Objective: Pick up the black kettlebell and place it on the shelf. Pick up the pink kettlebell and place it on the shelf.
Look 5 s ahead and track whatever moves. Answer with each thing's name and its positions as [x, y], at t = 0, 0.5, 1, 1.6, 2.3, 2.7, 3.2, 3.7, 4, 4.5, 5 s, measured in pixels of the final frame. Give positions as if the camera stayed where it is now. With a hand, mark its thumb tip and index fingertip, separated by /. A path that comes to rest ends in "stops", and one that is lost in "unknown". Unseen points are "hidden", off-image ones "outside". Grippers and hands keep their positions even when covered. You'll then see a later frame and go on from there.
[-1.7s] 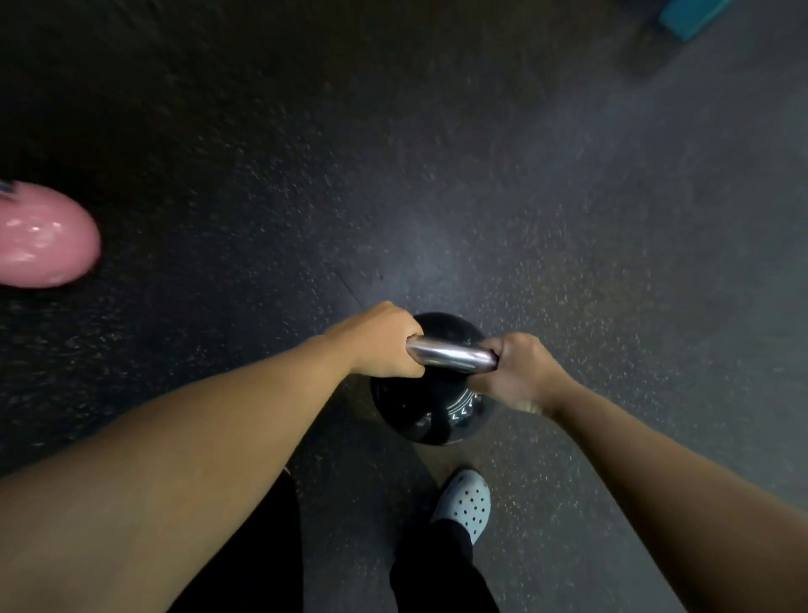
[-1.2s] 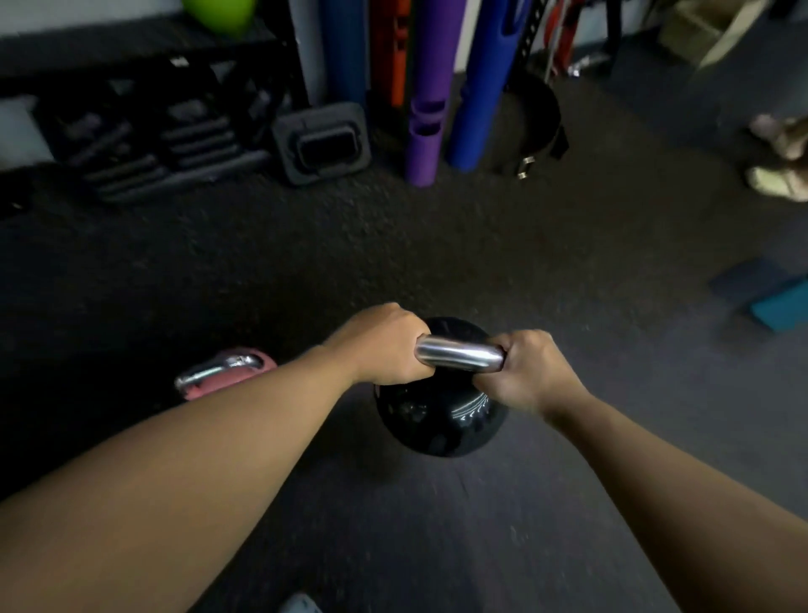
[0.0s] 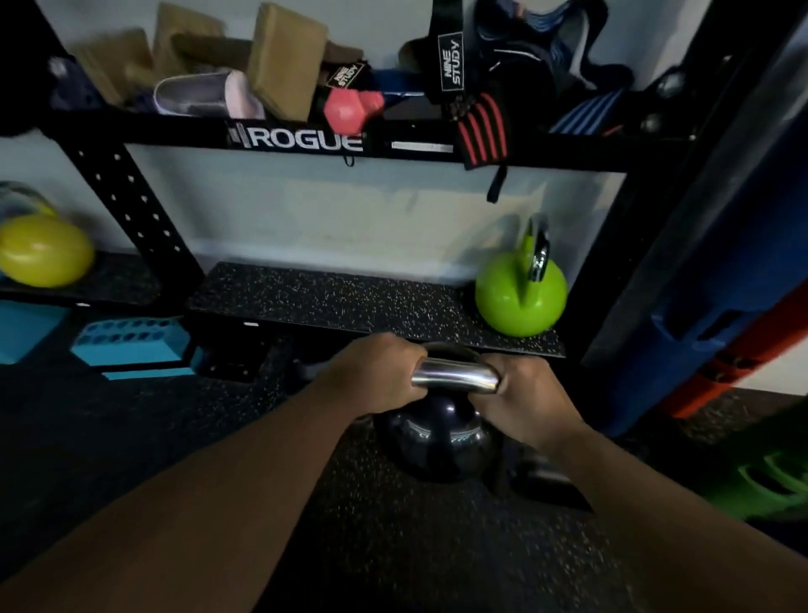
black kettlebell: [439, 412] [420, 301] [402, 285] stops
pink kettlebell: outside outside outside outside outside outside outside outside outside [239, 437] [251, 296]
left hand: [420, 384]/[415, 373] [398, 268]/[395, 256] [384, 247]/[382, 241] [350, 265]/[350, 228] outside outside outside outside outside [181, 406]/[180, 400] [212, 258]/[213, 249]
right hand: [478, 394]/[470, 389] [434, 267]/[431, 260] [417, 247]/[418, 243] [390, 238]/[388, 206] [132, 566]/[122, 548] outside outside outside outside [217, 408]/[223, 406] [233, 259]/[237, 258]

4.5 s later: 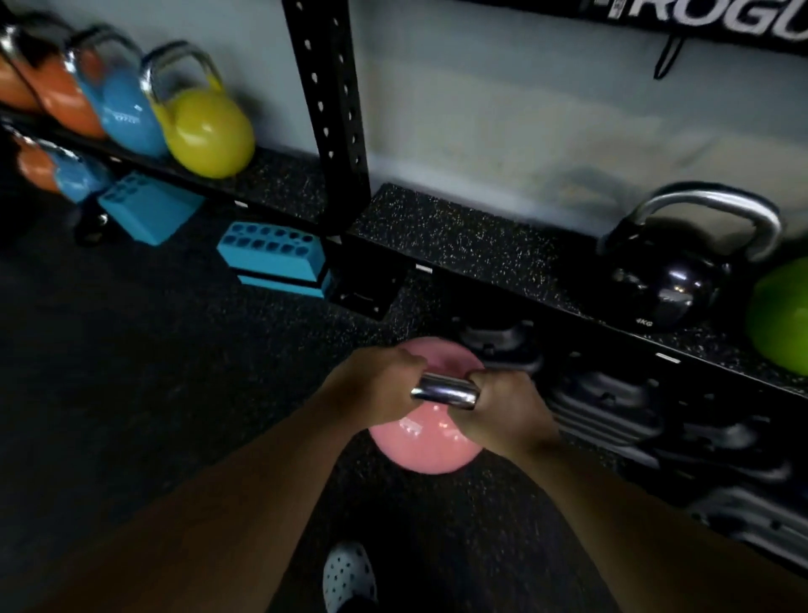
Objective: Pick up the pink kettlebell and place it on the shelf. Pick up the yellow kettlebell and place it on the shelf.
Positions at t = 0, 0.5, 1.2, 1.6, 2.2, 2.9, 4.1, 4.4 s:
pink kettlebell: [429, 408] [444, 230] [454, 214] stops
yellow kettlebell: outside outside outside outside outside outside [144, 438] [208, 314]
left hand: [415, 378]/[411, 368] [439, 183]/[439, 170] [446, 142]/[446, 134] [424, 150]/[425, 101] [79, 388]/[89, 360] outside [43, 425]/[46, 424] [120, 261]/[119, 262]
right hand: [459, 393]/[463, 390] [470, 191]/[472, 190] [479, 149]/[482, 146] [464, 144]/[466, 100] [126, 335]/[111, 315] outside [73, 414]/[71, 405] [153, 258]/[160, 250]

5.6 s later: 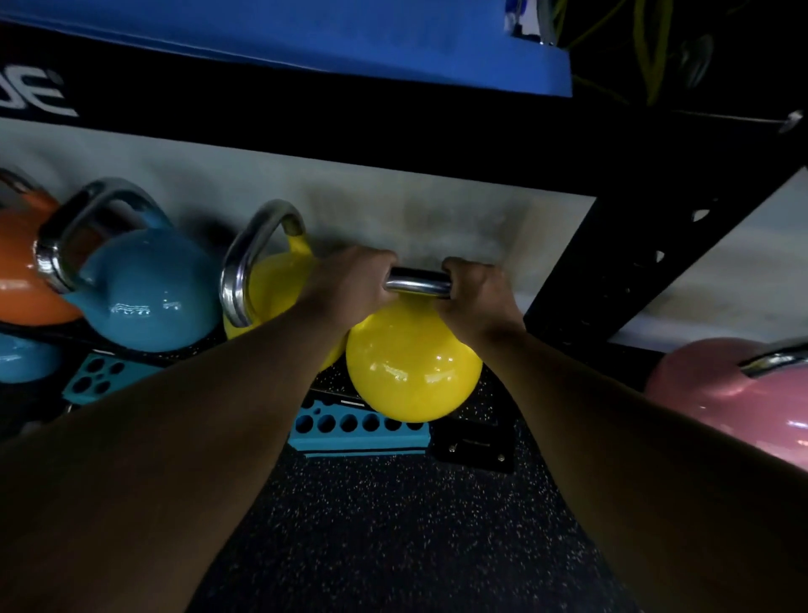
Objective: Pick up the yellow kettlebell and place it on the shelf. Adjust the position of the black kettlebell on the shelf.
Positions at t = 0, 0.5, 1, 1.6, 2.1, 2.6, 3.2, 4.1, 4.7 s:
left hand: [395, 290]/[388, 278] [399, 291]/[398, 260] [549, 390]/[554, 358] outside outside outside outside outside outside
right hand: [449, 299]/[442, 290] [444, 302]/[440, 264] [697, 423]/[675, 373] outside outside outside outside outside outside

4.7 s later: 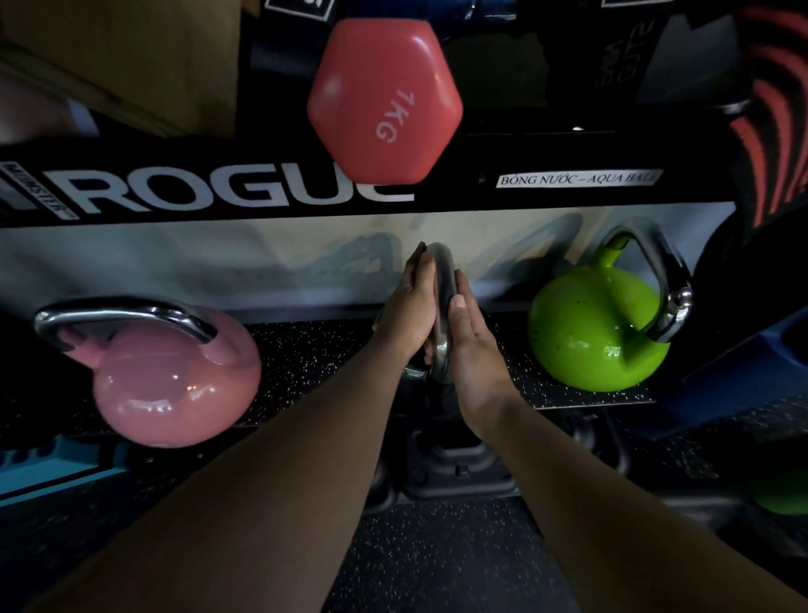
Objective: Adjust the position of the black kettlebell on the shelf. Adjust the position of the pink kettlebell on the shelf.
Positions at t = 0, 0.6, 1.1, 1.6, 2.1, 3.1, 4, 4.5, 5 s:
black kettlebell: [432, 364] [433, 366] [431, 340] stops
pink kettlebell: [172, 372] [172, 372] [172, 372] [170, 375] [178, 373] [190, 355] [192, 361] [193, 359] [201, 352]
left hand: [433, 247]/[432, 239] [431, 249]/[430, 242] [321, 278]/[314, 254] [58, 297]/[54, 284] [76, 275]/[84, 280] [117, 242]/[169, 256] [104, 254]/[159, 271] [99, 251]/[156, 261] [71, 308]/[98, 300]
right hand: [455, 302]/[451, 274] [455, 300]/[453, 272] [403, 285]/[408, 237] [89, 303]/[125, 278] [82, 309]/[113, 319] [99, 295]/[122, 271] [100, 308]/[112, 281] [94, 308]/[108, 281] [170, 394]/[174, 387]

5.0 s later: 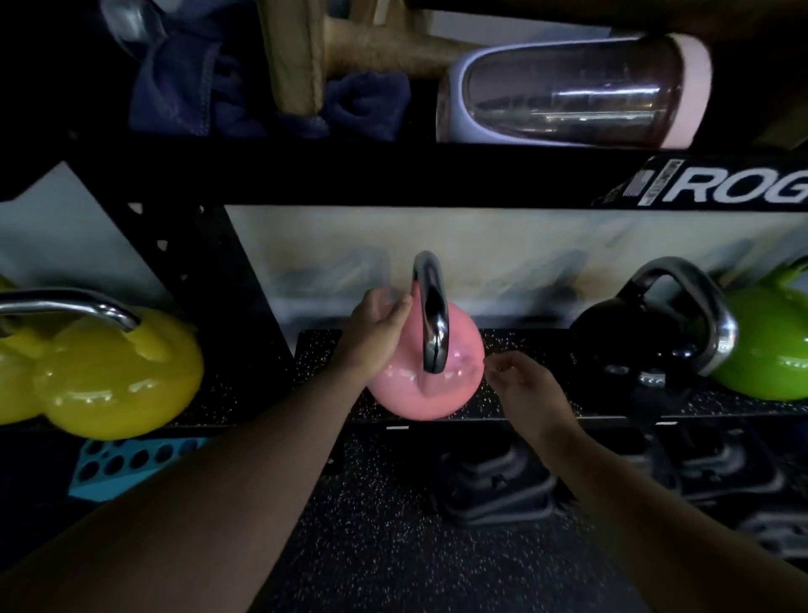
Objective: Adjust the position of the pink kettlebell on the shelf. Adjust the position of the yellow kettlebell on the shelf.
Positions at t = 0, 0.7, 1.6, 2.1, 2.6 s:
yellow kettlebell: [116, 368] [116, 368] [178, 370] [167, 363] [165, 362]
left hand: [411, 293]/[401, 291] [142, 347]/[130, 316] [44, 270]/[60, 273] [61, 258]/[113, 281] [54, 254]/[108, 263]
right hand: [485, 373]/[479, 368] [246, 388]/[248, 379] [43, 297]/[70, 311] [40, 296]/[66, 278] [32, 297]/[65, 277]

